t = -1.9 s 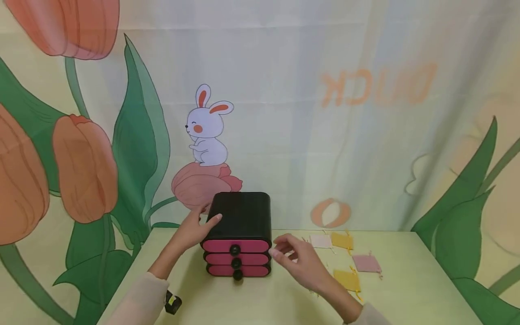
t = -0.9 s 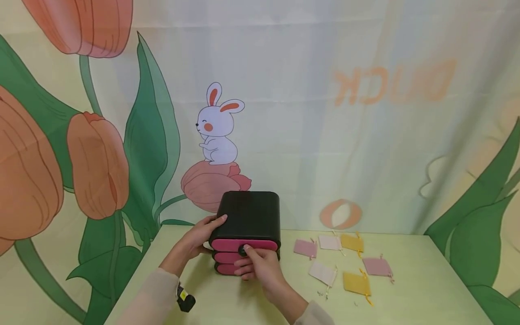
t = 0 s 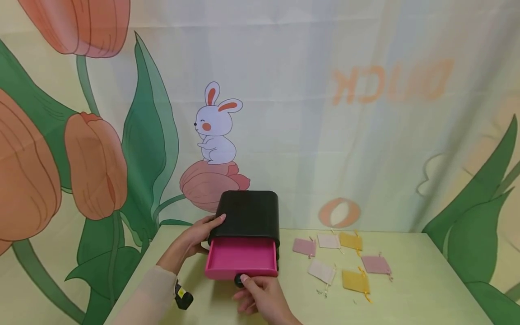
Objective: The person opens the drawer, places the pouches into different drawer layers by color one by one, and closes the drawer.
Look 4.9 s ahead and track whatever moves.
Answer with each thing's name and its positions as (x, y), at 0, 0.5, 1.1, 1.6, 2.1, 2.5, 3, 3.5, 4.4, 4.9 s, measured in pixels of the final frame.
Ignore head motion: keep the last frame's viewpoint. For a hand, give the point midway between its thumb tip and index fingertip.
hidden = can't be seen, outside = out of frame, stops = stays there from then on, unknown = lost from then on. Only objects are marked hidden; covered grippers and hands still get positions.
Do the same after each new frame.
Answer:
white drawstring pouch: (322, 271) (322, 271) (322, 271) (322, 271) (320, 270) (316, 273) (316, 262) (285, 245) (235, 264) (236, 267)
right hand: (240, 273) (238, 280) (274, 288) (318, 264) (325, 271) (323, 270) (323, 250) (296, 232) (245, 246) (256, 238)

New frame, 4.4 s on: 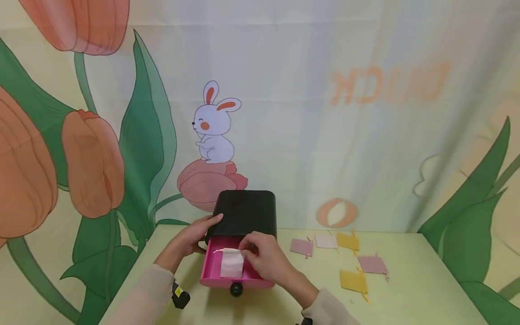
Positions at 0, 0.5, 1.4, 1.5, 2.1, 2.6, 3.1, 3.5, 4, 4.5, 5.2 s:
white drawstring pouch: (326, 241) (326, 241) (326, 241) (326, 241) (325, 242) (325, 247) (310, 235) (279, 238) (252, 260) (251, 264) (254, 261)
right hand: (242, 245) (253, 237) (330, 238) (330, 239) (330, 241) (332, 241) (318, 226) (290, 226) (262, 242) (260, 248) (244, 278)

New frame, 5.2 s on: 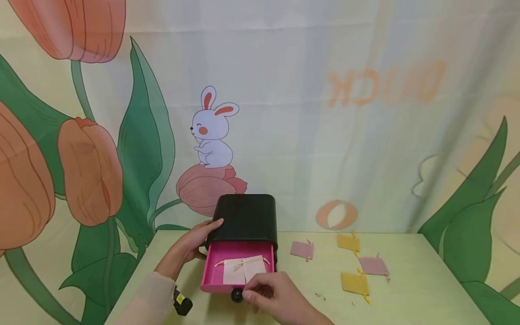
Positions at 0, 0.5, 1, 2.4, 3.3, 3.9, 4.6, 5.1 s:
pink drawer with black knob: (239, 267) (239, 267) (240, 261) (241, 248) stops
pink drawer with black knob: hidden hidden hidden (241, 261) (241, 267) (240, 278) stops
right hand: (245, 283) (239, 294) (236, 277) (242, 267) (240, 273) (238, 298) (251, 310) (299, 257)

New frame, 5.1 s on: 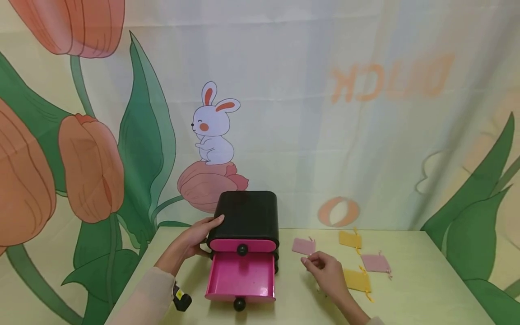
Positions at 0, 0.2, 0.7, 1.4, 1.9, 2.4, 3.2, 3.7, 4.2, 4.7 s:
pink drawstring pouch: (303, 246) (303, 246) (303, 246) (303, 250) (292, 234) (261, 242) (235, 280) stops
right hand: (300, 254) (308, 245) (309, 246) (310, 244) (301, 227) (274, 231) (246, 261) (244, 261) (258, 257) (335, 241)

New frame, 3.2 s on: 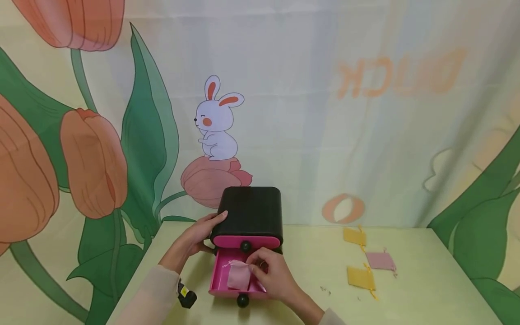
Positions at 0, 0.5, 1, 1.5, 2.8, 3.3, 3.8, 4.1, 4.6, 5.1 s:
pink drawstring pouch: (380, 261) (380, 261) (380, 261) hidden (383, 262) (347, 239) (285, 252) (264, 265) (257, 278) (259, 277)
right hand: (249, 258) (248, 258) (262, 254) (339, 239) (387, 254) (352, 234) (298, 240) (277, 250) (268, 260) (266, 259)

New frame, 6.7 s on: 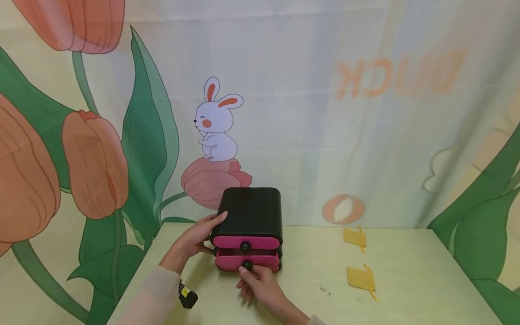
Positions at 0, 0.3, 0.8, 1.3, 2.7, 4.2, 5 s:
pink drawer with black knob: hidden (240, 267) (240, 267) (245, 267) (246, 282) stops
right hand: (241, 264) (243, 260) (249, 270) (248, 267) (247, 297) (339, 233) (355, 239)

